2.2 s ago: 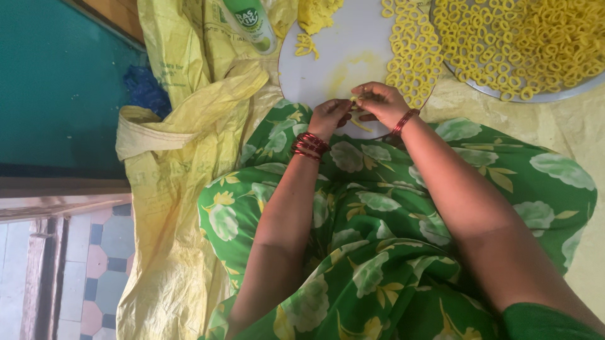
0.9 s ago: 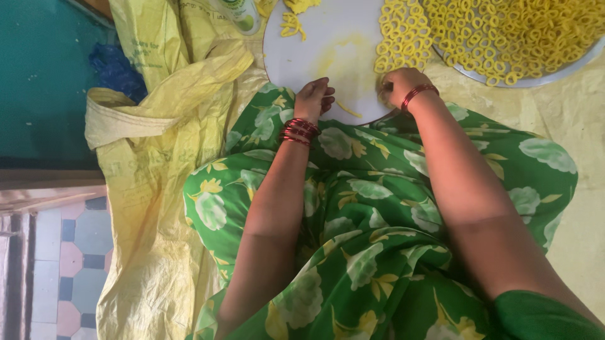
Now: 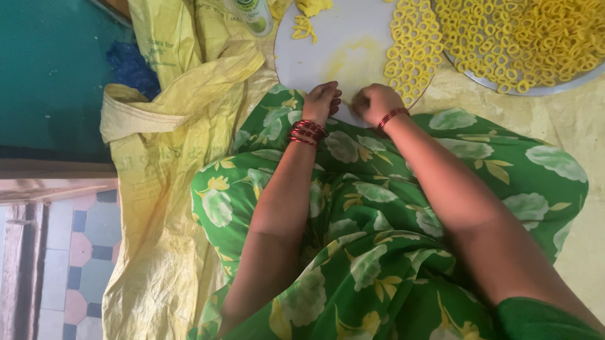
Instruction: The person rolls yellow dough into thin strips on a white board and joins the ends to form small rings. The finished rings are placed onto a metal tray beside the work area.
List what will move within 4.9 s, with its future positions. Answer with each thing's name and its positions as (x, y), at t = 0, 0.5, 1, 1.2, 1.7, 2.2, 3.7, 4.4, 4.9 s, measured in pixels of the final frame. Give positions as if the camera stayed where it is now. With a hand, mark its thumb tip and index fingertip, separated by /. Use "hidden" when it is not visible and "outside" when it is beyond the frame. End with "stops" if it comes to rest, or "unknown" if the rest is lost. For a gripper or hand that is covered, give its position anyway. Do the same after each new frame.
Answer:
yellow dough strip for a ring: (355, 110) (347, 96) (346, 99) (346, 98) (352, 82) (351, 86) (353, 92) stops
left hand: (333, 85)/(336, 84) (335, 85)/(339, 83) (336, 83)/(335, 82) (337, 81)/(338, 81) (337, 83)/(341, 79) (342, 86)/(345, 78) (342, 88)/(348, 91) stops
right hand: (355, 104)/(360, 101) (355, 96)/(352, 85) (352, 103)/(346, 91) (352, 105)/(344, 96) (357, 85)/(358, 77) (358, 85)/(356, 80) (358, 88)/(353, 76) (355, 94)/(351, 82) (358, 92)/(354, 85)

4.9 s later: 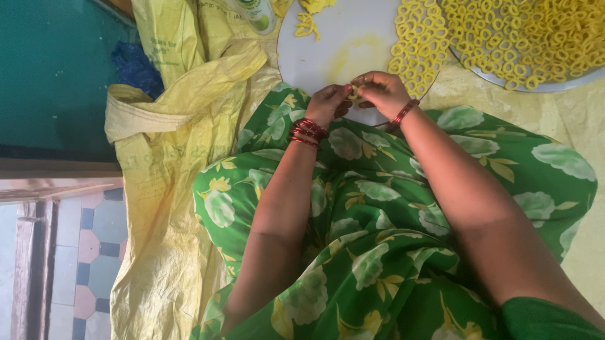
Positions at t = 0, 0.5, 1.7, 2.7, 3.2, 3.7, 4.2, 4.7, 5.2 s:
yellow dough strip for a ring: (354, 93) (352, 93) (389, 93) (389, 93) hidden hidden hidden hidden hidden
small yellow dough piece: hidden hidden hidden hidden hidden hidden (348, 11) (352, 62) (355, 76)
left hand: (347, 87)/(350, 94) (344, 85)/(350, 93) (328, 82)/(339, 83) (251, 68)/(260, 64) (275, 47)/(278, 46) (278, 40)/(284, 45) (281, 42)/(285, 48) (326, 88)/(316, 89) (307, 104)/(304, 106)
right hand: (360, 91)/(356, 84) (358, 96)/(354, 89) (399, 79)/(403, 71) (385, 59)/(383, 59) (354, 41)/(349, 34) (346, 4)/outside (358, 6)/(349, 3) (373, 84)/(356, 64) (363, 97)/(357, 89)

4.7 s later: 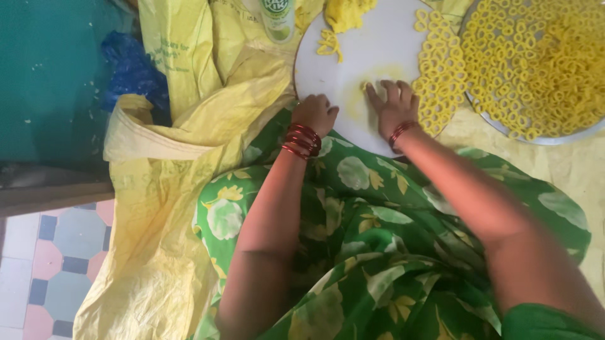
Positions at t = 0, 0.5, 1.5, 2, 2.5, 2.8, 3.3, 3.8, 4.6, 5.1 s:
small yellow dough piece: (364, 86) (365, 99) hidden hidden hidden hidden (381, 92) (378, 93) (373, 95) (373, 95)
left hand: (337, 108)/(326, 108) (313, 120)/(308, 121) (309, 120)/(299, 135) (308, 123)/(302, 133) (311, 124)/(303, 130) (313, 130)/(303, 122) (312, 126)/(306, 128) (316, 121)/(308, 125) (329, 120)/(316, 120) (329, 119)/(317, 120)
right hand: (383, 111)/(367, 88) (371, 121)/(364, 112) (361, 118)/(361, 89) (370, 113)/(373, 83) (369, 119)/(369, 92) (375, 116)/(379, 88) (383, 112)/(388, 82) (359, 124)/(358, 96) (397, 105)/(395, 94) (420, 103)/(426, 94)

